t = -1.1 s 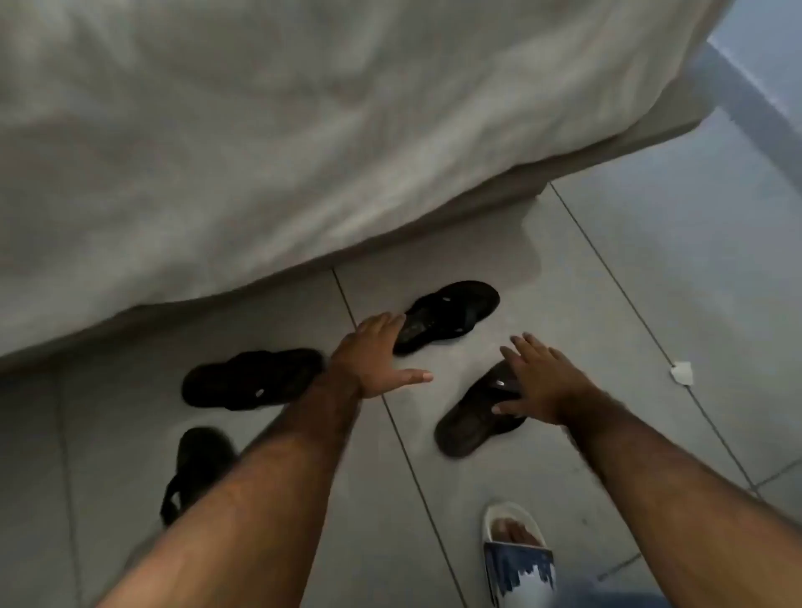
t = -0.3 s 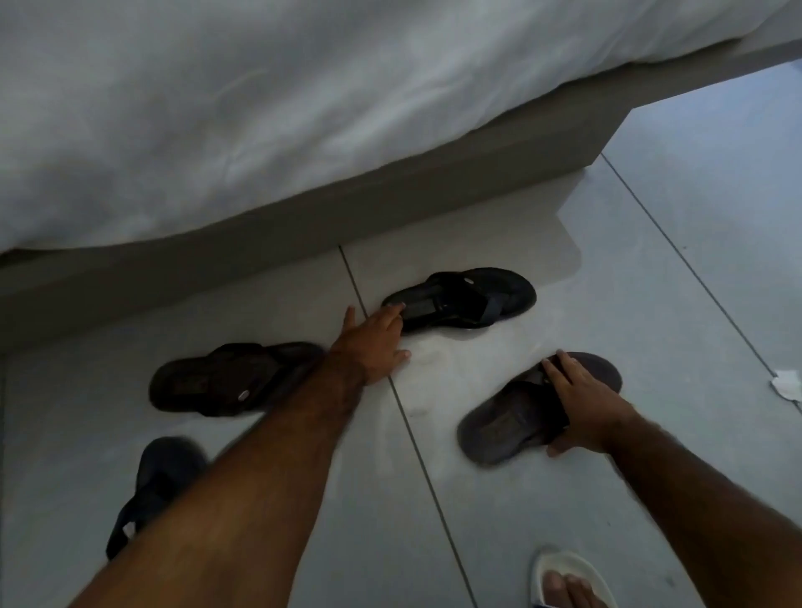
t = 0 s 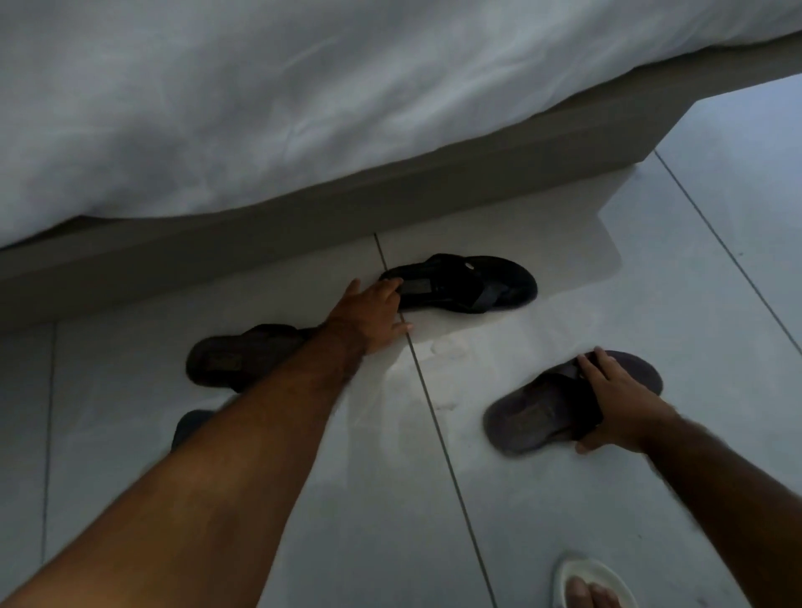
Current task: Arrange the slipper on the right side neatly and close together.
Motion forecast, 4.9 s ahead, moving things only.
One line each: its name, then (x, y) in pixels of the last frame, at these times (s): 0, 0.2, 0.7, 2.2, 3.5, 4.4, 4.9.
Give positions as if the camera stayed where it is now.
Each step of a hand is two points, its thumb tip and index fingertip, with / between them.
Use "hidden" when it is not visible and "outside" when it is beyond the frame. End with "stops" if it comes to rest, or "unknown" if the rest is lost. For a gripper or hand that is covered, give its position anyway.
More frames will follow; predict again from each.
brown slipper: (570, 402) (569, 399) (552, 389) (590, 357) (537, 259) (558, 294) (555, 303)
brown slipper: (257, 356) (257, 356) (257, 356) (415, 345) (484, 276) (503, 318) (500, 321)
black slipper: (457, 283) (406, 280) (318, 273) stops
left hand: (410, 323)/(395, 293) (362, 325)/(343, 296) (284, 306)/(254, 287) (433, 358)/(408, 335) (514, 313)/(486, 267) (534, 361)/(507, 305) (373, 306)/(342, 269)
right hand: (571, 453)/(583, 350) (566, 453)/(582, 349) (545, 443)/(569, 342) (556, 366)/(620, 374) (530, 300)/(539, 272) (544, 339)/(564, 303) (414, 387)/(423, 338)

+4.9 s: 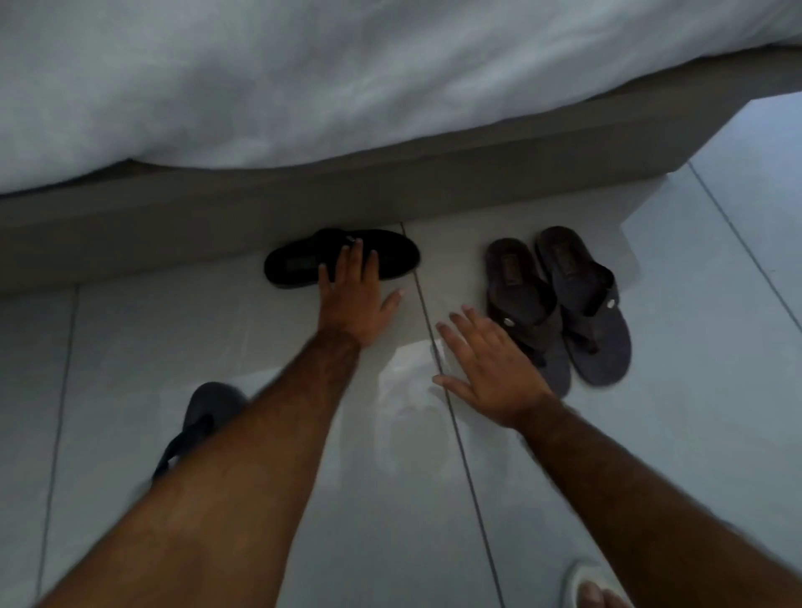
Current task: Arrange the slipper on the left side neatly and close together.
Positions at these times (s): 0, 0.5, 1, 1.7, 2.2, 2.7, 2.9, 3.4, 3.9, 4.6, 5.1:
black slipper: (341, 257) (347, 257) (345, 257) (341, 260) (285, 287) (329, 286) (330, 286) (337, 286) (345, 305) (358, 339) (358, 346)
black slipper: (200, 426) (200, 426) (197, 496) (345, 399) (394, 375) (344, 354) (333, 357) (323, 356) (281, 320) (286, 352) (286, 363)
left hand: (399, 291)/(370, 252) (310, 307)/(308, 272) (309, 304)/(308, 272) (311, 305)/(305, 275) (257, 301)/(252, 294) (314, 312)/(314, 297) (308, 312)/(288, 287) (328, 367)/(310, 349) (288, 308)/(291, 282) (301, 336)/(300, 307) (302, 348)/(301, 318)
right hand: (437, 374)/(447, 326) (383, 414)/(392, 352) (256, 523)/(205, 484) (383, 426)/(352, 400) (406, 417)/(398, 378) (324, 392)/(339, 356) (347, 338)/(352, 325) (338, 327)/(341, 291) (357, 327)/(354, 306) (363, 388)/(350, 339) (364, 405)/(354, 344)

